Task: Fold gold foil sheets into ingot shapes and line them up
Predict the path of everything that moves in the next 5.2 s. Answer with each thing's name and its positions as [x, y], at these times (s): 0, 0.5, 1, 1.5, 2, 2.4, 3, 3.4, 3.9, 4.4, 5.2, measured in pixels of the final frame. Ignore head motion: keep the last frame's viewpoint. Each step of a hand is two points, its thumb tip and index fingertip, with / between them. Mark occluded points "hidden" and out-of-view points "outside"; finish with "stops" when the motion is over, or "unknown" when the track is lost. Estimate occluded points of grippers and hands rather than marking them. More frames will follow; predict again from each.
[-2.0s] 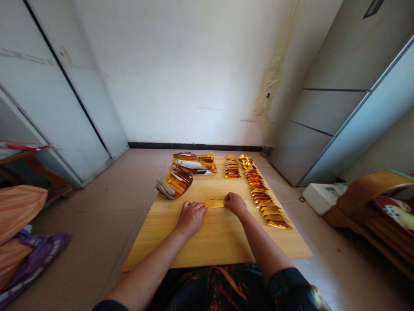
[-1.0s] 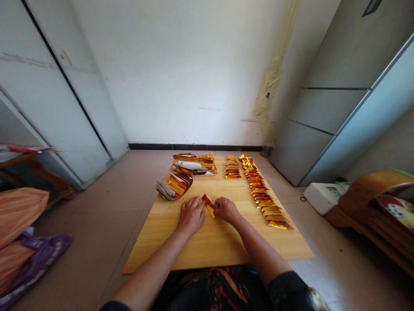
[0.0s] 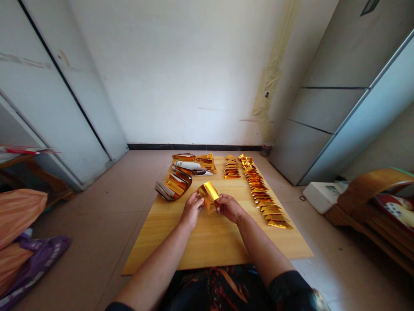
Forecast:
gold foil sheet: [208, 195] [212, 197] [214, 200] [215, 201] [217, 203] [216, 205] [215, 206] [215, 207] [215, 208] [214, 207] [214, 204]
left hand: [204, 198]/[203, 190] [207, 201]/[211, 198] [213, 208]/[214, 200] [211, 212]/[214, 202] [211, 211]/[214, 202] [211, 212]/[214, 203] [206, 205]/[211, 198] [206, 205]/[209, 198] [202, 209]/[207, 209] [202, 209]/[208, 205] [204, 210]/[207, 210]
right hand: [217, 202]/[220, 202] [215, 203]/[217, 197] [215, 205]/[215, 194] [218, 203]/[219, 192] [222, 207]/[224, 194] [230, 207]/[227, 206] [227, 210]/[223, 211] [224, 212]/[223, 216] [223, 212]/[222, 215] [225, 210]/[222, 213] [225, 208]/[223, 211]

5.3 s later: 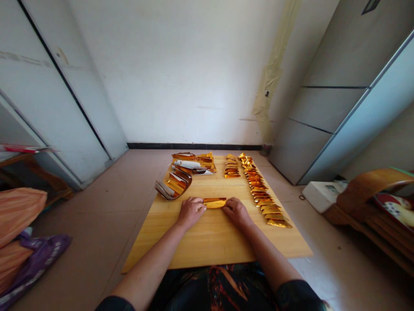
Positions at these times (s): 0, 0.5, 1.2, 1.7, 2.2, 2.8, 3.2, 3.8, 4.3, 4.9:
right hand: [225, 207]/[224, 210] [225, 204]/[226, 209] [225, 203]/[226, 206] [225, 204]/[226, 205] [224, 203]/[224, 203] [223, 204]/[220, 207] [217, 206]/[221, 205] [221, 207]/[222, 204] [230, 206]/[228, 205] [217, 205]/[213, 205]

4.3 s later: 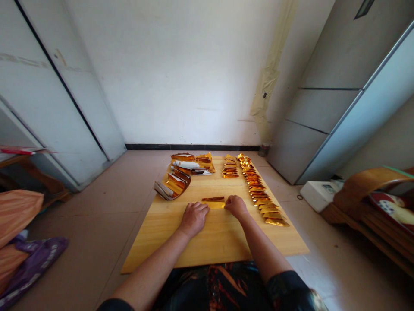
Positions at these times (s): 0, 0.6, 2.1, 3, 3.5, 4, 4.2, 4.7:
left hand: [206, 213]/[211, 211] [206, 210]/[209, 211] [202, 207]/[202, 203] [201, 205]/[203, 207] [205, 214]/[202, 208] [204, 212]/[202, 200] [203, 212]/[204, 204] [199, 213]/[208, 209]
right hand: [229, 206]/[227, 205] [216, 205]/[212, 205] [210, 208]/[213, 202] [213, 208]/[212, 210] [224, 205]/[220, 197] [222, 204]/[220, 204] [223, 209]/[219, 209] [224, 216]/[220, 216]

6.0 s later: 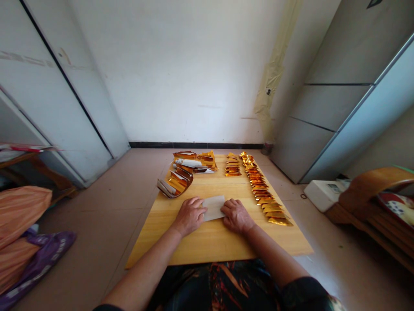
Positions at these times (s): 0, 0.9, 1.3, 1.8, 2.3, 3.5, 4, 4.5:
right hand: [223, 218]/[224, 215] [222, 202]/[217, 190] [220, 201]/[216, 198] [217, 210]/[214, 209] [217, 211]/[215, 210] [216, 208]/[213, 207] [209, 210]/[212, 203] [225, 206]/[225, 206]

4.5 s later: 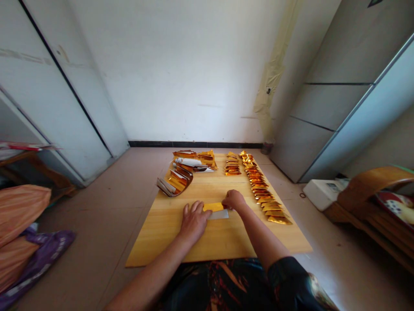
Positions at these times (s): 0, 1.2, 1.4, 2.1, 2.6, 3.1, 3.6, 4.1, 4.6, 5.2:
left hand: [204, 216]/[211, 213] [207, 216]/[211, 212] [208, 214]/[211, 212] [209, 213]/[212, 213] stops
right hand: [225, 205]/[225, 204] [216, 215]/[215, 212] [216, 214]/[215, 212] [218, 211]/[217, 213] [217, 208]/[219, 210] [217, 209]/[219, 210] [219, 209]/[219, 210] [225, 210]/[221, 211] [220, 207]/[219, 210] [223, 210]/[220, 209]

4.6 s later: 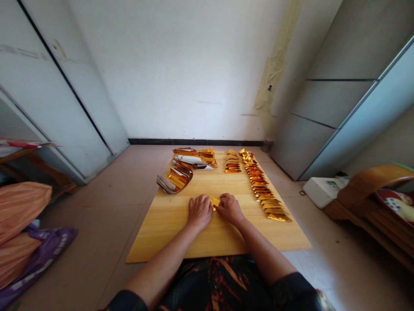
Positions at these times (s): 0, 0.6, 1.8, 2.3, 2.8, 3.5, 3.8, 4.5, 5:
right hand: [219, 205]/[218, 207] [223, 207]/[220, 207] [219, 206]/[216, 205] [217, 211]/[215, 212] [219, 212]/[214, 212] [214, 213]/[212, 211] [215, 215]/[213, 213] [213, 211]/[213, 213] [213, 211]/[213, 212]

